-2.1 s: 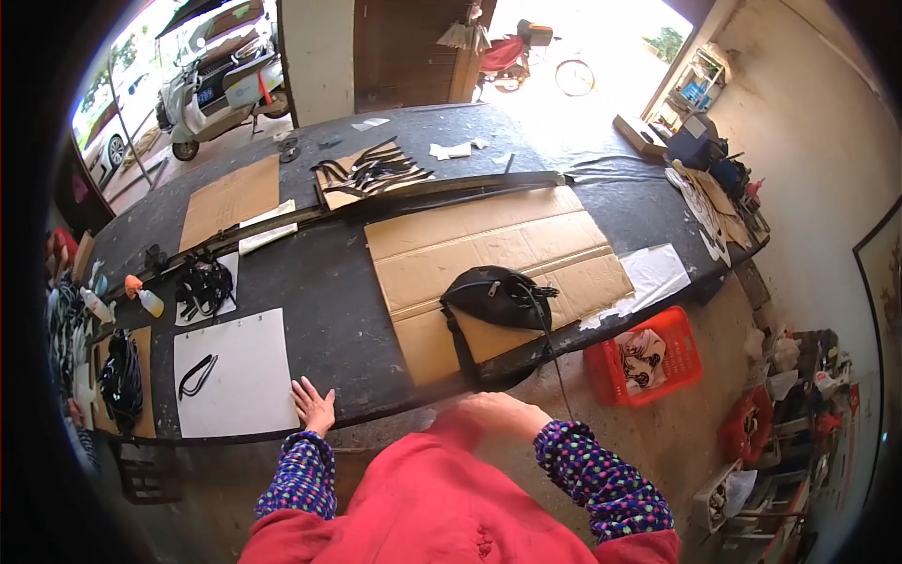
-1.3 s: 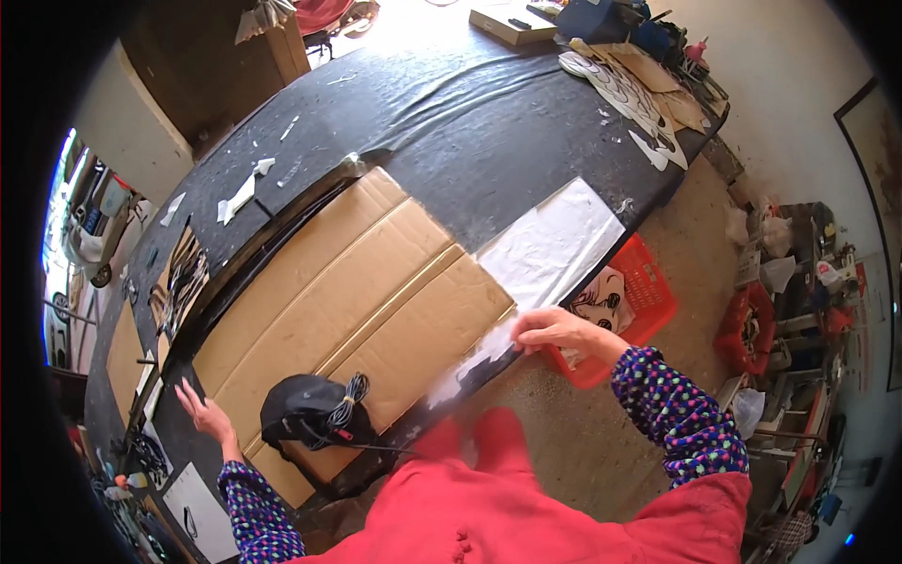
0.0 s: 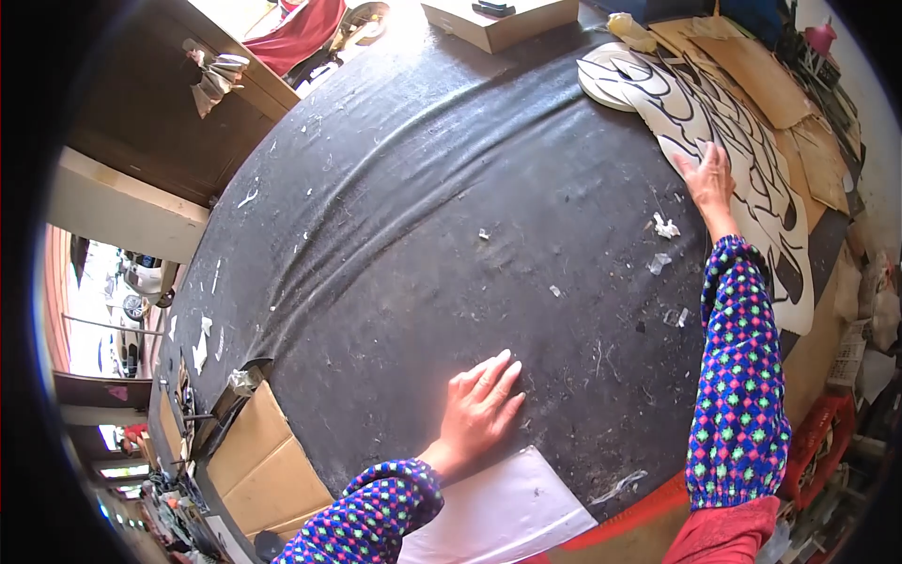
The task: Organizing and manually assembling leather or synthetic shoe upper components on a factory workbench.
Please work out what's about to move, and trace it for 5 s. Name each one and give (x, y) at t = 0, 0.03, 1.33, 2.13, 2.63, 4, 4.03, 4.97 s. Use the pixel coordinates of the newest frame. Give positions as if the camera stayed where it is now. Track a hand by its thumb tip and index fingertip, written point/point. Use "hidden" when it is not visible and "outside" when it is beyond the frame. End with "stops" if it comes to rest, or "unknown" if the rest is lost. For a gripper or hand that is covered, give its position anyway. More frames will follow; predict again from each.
black waist bag: (268, 544) (268, 544) (268, 544) (293, 552) (356, 562) hidden hidden (340, 557)
bunch of white black-edged shoe uppers: (698, 134) (697, 128) (354, 357) (359, 448) stops
bunch of white black-edged shoe uppers: hidden hidden hidden hidden (736, 122) (706, 76) (703, 76) (419, 424)
left hand: (518, 398)/(515, 367) (519, 398)/(516, 368) (493, 408)/(497, 397) (302, 556)/(292, 553) (334, 524)/(331, 531) (567, 357)/(564, 327) (567, 356)/(564, 327) (586, 388)/(595, 364)
right hand: (677, 155)/(707, 141) (668, 149)/(701, 132) (409, 355)/(376, 323) (386, 536)/(356, 507) (684, 369)/(692, 335) (699, 100)/(694, 70) (701, 101)/(693, 70) (413, 440)/(375, 398)

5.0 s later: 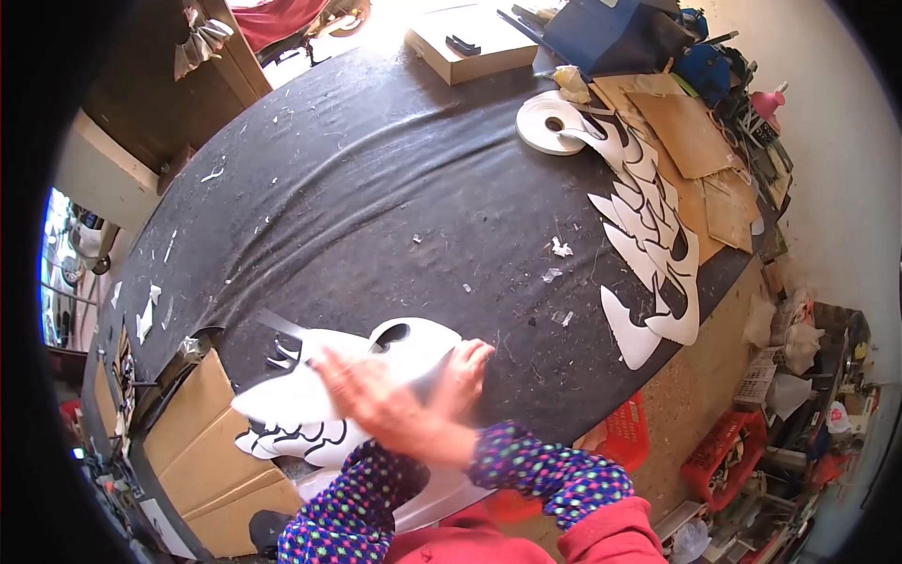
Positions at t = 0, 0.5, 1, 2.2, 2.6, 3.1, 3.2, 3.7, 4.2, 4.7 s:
bunch of white black-edged shoe uppers: (345, 374) (360, 400) (378, 392) (394, 412) (398, 399) (392, 396) (396, 397) (420, 404) stops
bunch of white black-edged shoe uppers: (609, 144) (609, 144) (595, 131) (333, 386) (333, 386) (333, 386) hidden hidden hidden hidden
bunch of white black-edged shoe uppers: (641, 233) (641, 233) (641, 233) (614, 222) (612, 220) (483, 287) (395, 352) (327, 392) stops
few white shoe upper pieces: (651, 317) (651, 317) (651, 317) (651, 317) (651, 317) (651, 317) (651, 317) (643, 290) stops
left hand: (471, 369)/(478, 349) (443, 404)/(453, 384) (455, 409)/(462, 390) (449, 401)/(453, 383) (453, 401)/(456, 380) (457, 395)/(455, 374) (471, 401)/(466, 375) (467, 444)/(478, 427) (461, 446)/(473, 428) unknown
right hand: (336, 396)/(311, 356) (502, 184)/(513, 158) (587, 145)/(594, 132) (610, 192)/(654, 193) (617, 194)/(646, 192) (489, 257)/(547, 179) (347, 340)/(395, 241) (628, 275)/(641, 248) (637, 274)/(641, 258) (640, 269)/(638, 250)

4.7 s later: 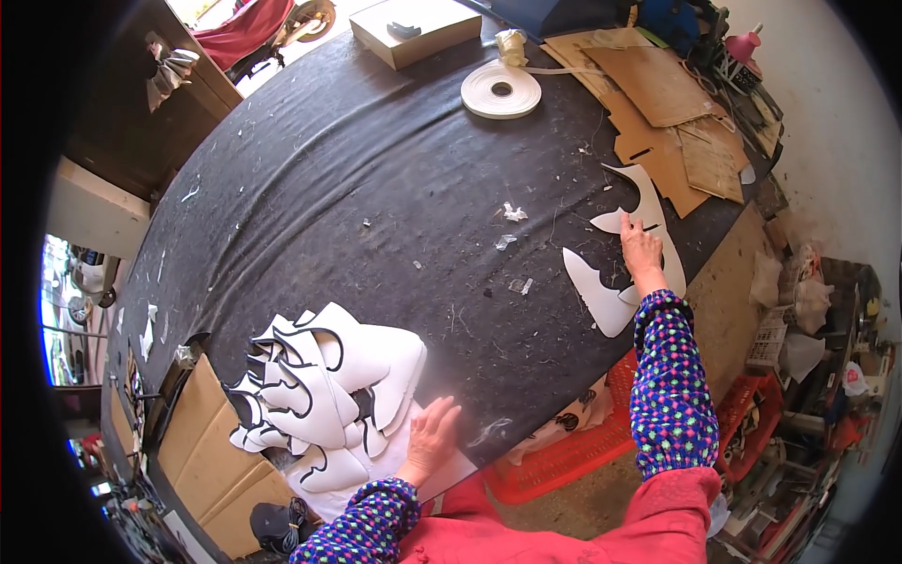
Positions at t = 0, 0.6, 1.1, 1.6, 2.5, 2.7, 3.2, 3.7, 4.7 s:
bunch of white black-edged shoe uppers: (317, 378) (317, 378) (317, 378) (317, 378) (317, 378) (317, 378) (317, 378) (317, 378) (305, 398)
few white shoe upper pieces: (630, 254) (597, 256) (571, 278) (561, 281) (552, 292) (546, 297) (528, 309) (221, 518) (235, 439)
right hand: (633, 233)/(630, 213) (599, 280)/(595, 261) (606, 264)/(636, 247) (606, 301)/(592, 280) (561, 286)/(584, 251) (563, 282)/(586, 249) (567, 287)/(570, 263) (290, 454)/(319, 423) (308, 410)/(316, 391)

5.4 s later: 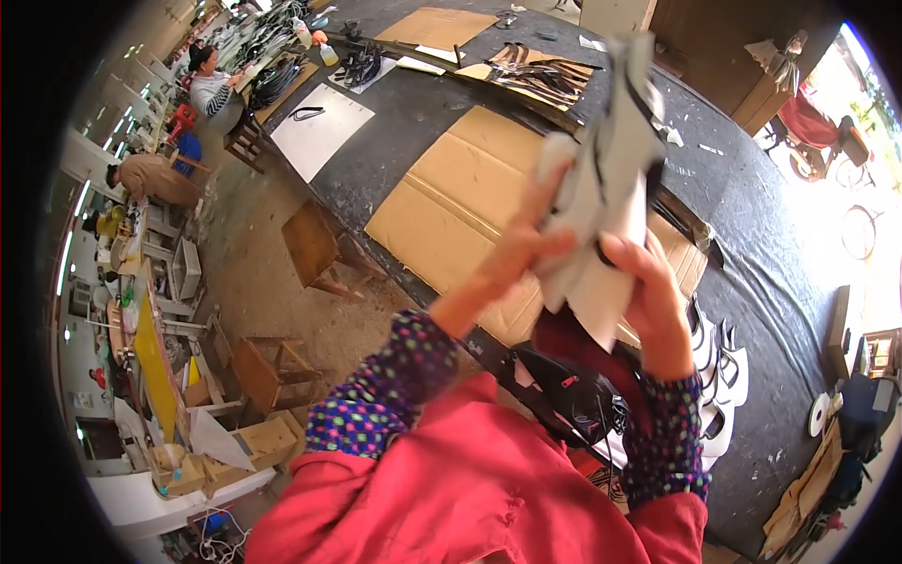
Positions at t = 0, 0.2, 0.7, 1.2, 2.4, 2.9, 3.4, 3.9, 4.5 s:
bunch of white black-edged shoe uppers: (716, 381) (716, 381) (716, 381) (704, 383) (738, 325) (454, 145) (422, 160) stops
bunch of white black-edged shoe uppers: (599, 190) (461, 102) (449, 141) (449, 141) (449, 141) hidden hidden hidden hidden
few white shoe upper pieces: (627, 211) (474, 119) hidden hidden hidden hidden hidden hidden hidden
glossy black shoe upper with white backing: hidden hidden (636, 376) (636, 376) (636, 376) (636, 376) (636, 376) (624, 347) (643, 342)
left hand: (574, 233)/(564, 164) (439, 118)/(421, 80) (514, 228)/(522, 209) (673, 368)/(671, 329) (699, 326)/(715, 335) (371, 158)/(384, 157) (398, 221)/(402, 200) (510, 300)/(523, 297) (508, 300)/(521, 297)
right hand: (609, 238)/(582, 210) (452, 107)/(456, 100) (669, 350)/(678, 346) (674, 389)/(711, 397) (739, 341)/(752, 336) (425, 151)/(457, 137) (638, 412)/(651, 420) (623, 373)/(647, 388) (634, 355)/(659, 361)

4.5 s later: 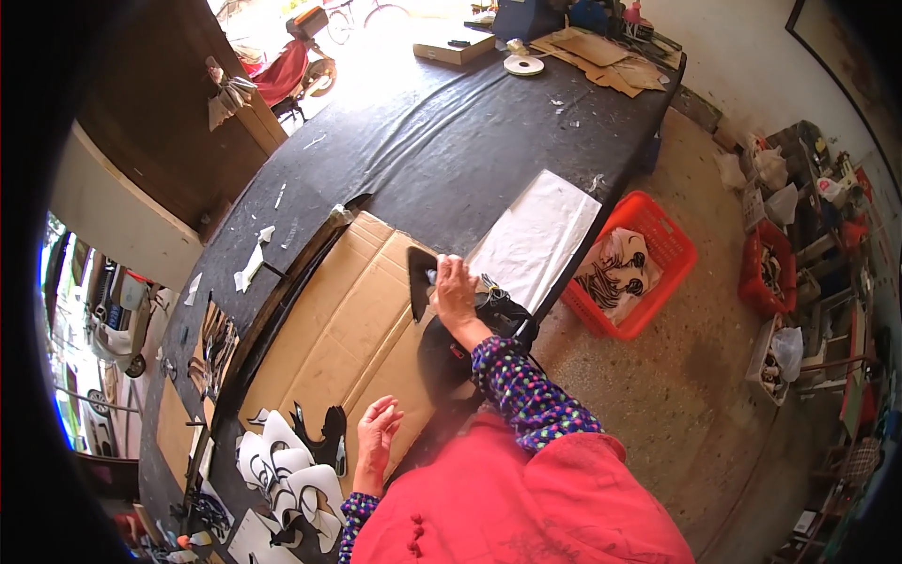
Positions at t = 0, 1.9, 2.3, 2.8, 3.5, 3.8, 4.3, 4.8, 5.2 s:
black waist bag: (454, 352) (414, 415) (333, 407) (297, 463) stops
glossy black shoe upper with white backing: (424, 279) outside outside outside outside (276, 550) (284, 551) (279, 533) (269, 542)
left hand: (390, 410)/(390, 398) outside outside outside outside (293, 562)/(272, 554) (300, 563)/(283, 558) (265, 559)/(262, 559) outside/(265, 561)
right hand: (436, 286)/(438, 262) (416, 368)/(414, 365) (342, 345)/(343, 333) (273, 382)/(273, 372) (293, 555)/(291, 555) (294, 546)/(290, 546) (277, 549)/(275, 542) (282, 542)/(269, 533) (268, 548)/(269, 546)

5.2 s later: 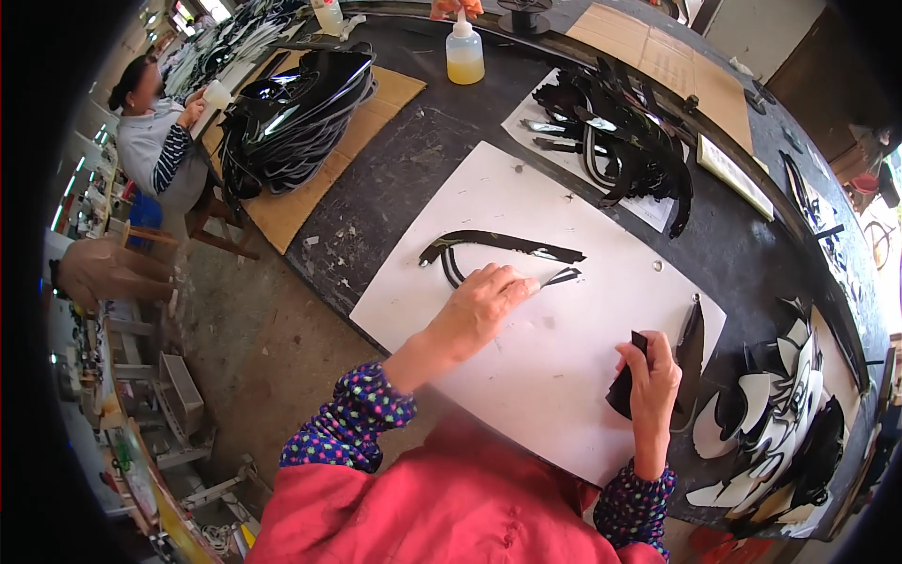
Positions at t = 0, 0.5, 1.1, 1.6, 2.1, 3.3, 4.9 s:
glossy black shoe upper with white backing: (676, 369) (673, 359) (676, 359) (659, 344) stops
curved black trim strip: (493, 286) (488, 329) (497, 339) stops
left hand: (513, 299)/(528, 288) (491, 352)/(514, 344) (538, 371)/(561, 363) (534, 379)/(558, 367) stops
right hand: (625, 341)/(631, 342) (615, 368)/(622, 358) (633, 380)/(638, 380) (600, 381)/(607, 383) stops

